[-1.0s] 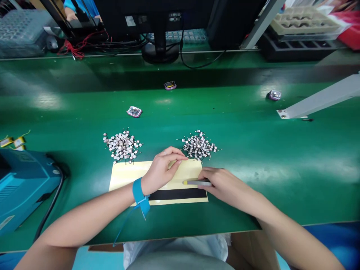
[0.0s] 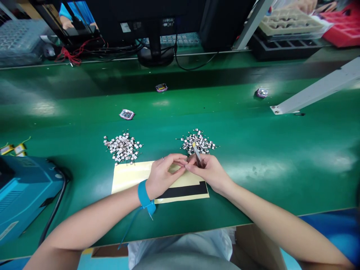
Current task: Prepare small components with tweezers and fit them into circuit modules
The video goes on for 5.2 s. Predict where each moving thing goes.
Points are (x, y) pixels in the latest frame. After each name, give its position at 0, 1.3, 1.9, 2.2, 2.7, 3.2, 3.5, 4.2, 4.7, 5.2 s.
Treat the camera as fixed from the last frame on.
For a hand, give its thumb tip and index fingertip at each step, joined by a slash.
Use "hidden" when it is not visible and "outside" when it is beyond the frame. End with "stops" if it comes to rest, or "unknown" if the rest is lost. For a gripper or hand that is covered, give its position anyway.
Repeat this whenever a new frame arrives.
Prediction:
metal tweezers with yellow end: (198, 156) (199, 156) (204, 153) (231, 138) (248, 138) (253, 129) hidden (258, 132) (226, 154) (236, 167)
circuit module in purple-white case: (127, 115) (127, 115) (127, 115) (119, 111) (103, 103) (83, 93) hidden (187, 144) (185, 164) (179, 173)
left hand: (186, 167)/(185, 159) (185, 166)/(184, 158) (189, 168)/(187, 158) (131, 116)/(126, 111) (111, 116)/(114, 119) (102, 100)/(81, 81) unknown
right hand: (185, 165)/(189, 168) (185, 166)/(188, 167) (188, 163)/(196, 164) (213, 137)/(215, 139) (241, 127)/(229, 142) (235, 131)/(235, 133) unknown

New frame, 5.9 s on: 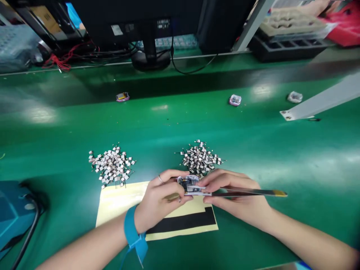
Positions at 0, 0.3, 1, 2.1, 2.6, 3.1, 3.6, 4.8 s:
metal tweezers with yellow end: (239, 193) (244, 202) (243, 192) (258, 200) (242, 191) (249, 200) (254, 212) (252, 214)
circuit module in purple-white case: (188, 184) (190, 188) (190, 190) (189, 192) (191, 189) (189, 194) (190, 198) (190, 201)
left hand: (189, 198)/(184, 202) (190, 203)/(189, 207) (190, 206)/(191, 205) (193, 211)/(186, 201) (192, 207)/(193, 208) (195, 213)/(188, 202) (197, 217)/(189, 203) (195, 221)/(188, 197)
right hand: (204, 203)/(207, 196) (206, 205)/(204, 201) (204, 200)/(204, 196) (215, 220)/(218, 211) (205, 207)/(209, 199) (212, 214)/(216, 208) (213, 217)/(210, 217) (212, 220)/(212, 222)

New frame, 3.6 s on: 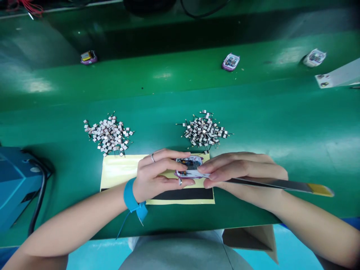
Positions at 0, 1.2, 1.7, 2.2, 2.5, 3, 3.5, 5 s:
metal tweezers with yellow end: (262, 182) (259, 184) (259, 184) (247, 186) (318, 155) (293, 148) (284, 119) hidden
circuit module in purple-white case: (189, 167) (188, 168) (188, 168) (187, 165) (175, 157) (117, 108) (99, 78) (83, 79)
left hand: (194, 184)/(187, 172) (192, 187)/(186, 167) (190, 185)/(187, 168) (190, 184)/(185, 174) (174, 174)/(169, 172) (120, 115)/(112, 103) (100, 76)/(97, 72) unknown
right hand: (211, 185)/(209, 185) (211, 188)/(211, 190) (209, 184)/(209, 189) (205, 183)/(209, 187) (246, 141)/(259, 143) (250, 136)/(250, 136) (257, 120)/(257, 112) unknown

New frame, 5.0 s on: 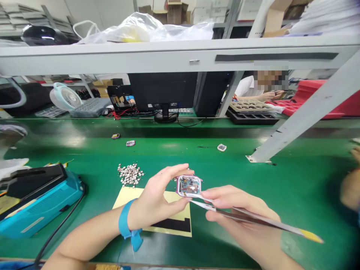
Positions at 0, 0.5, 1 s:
metal tweezers with yellow end: (253, 218) (139, 210) (141, 207)
circuit module in purple-white case: (189, 186) (134, 182) (132, 181)
left hand: (187, 197)/(189, 165) (131, 191)/(134, 175) (127, 192)/(115, 194)
right hand: (207, 212)/(212, 207) (134, 206)/(117, 200) (131, 207)/(119, 199)

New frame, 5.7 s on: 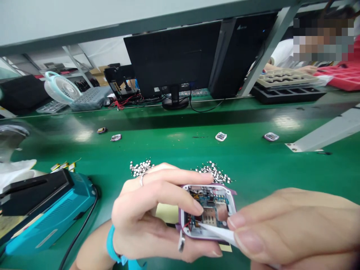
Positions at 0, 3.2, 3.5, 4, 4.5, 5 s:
metal tweezers with yellow end: (259, 248) (286, 198) (288, 179) (319, 227) (282, 206) (264, 195)
circuit module in purple-white case: (208, 212) (200, 181) (161, 135) (149, 139) stops
circuit module in white case: (221, 137) (221, 137) (221, 137) (221, 137) (267, 132) (198, 227)
left hand: (229, 263)/(201, 212) (202, 201)/(196, 193) (165, 139)/(160, 139) (176, 137)/(172, 128) (202, 141)/(200, 130) (194, 220)/(197, 199)

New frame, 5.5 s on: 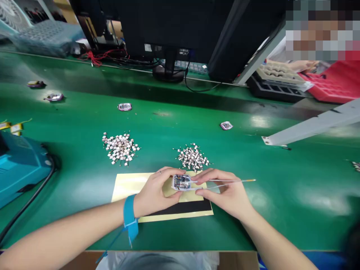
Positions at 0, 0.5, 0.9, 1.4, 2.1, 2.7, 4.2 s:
metal tweezers with yellow end: (222, 183) (232, 207) (228, 200) (221, 191) (230, 205) (227, 204) (227, 203)
circuit module in white case: (182, 182) (184, 182) (185, 185) (184, 185) (184, 190) (184, 190) (185, 193)
left hand: (180, 192)/(186, 174) (182, 189)/(182, 191) (186, 197)/(181, 194) (185, 198)/(181, 197) (187, 203)/(182, 195) (187, 204)/(181, 193) (188, 208)/(183, 193)
right hand: (197, 192)/(199, 185) (199, 202)/(199, 196) (197, 200)/(198, 192) (194, 200)/(199, 193) (200, 209)/(202, 203) (199, 206)/(200, 202) (198, 208)/(202, 204)

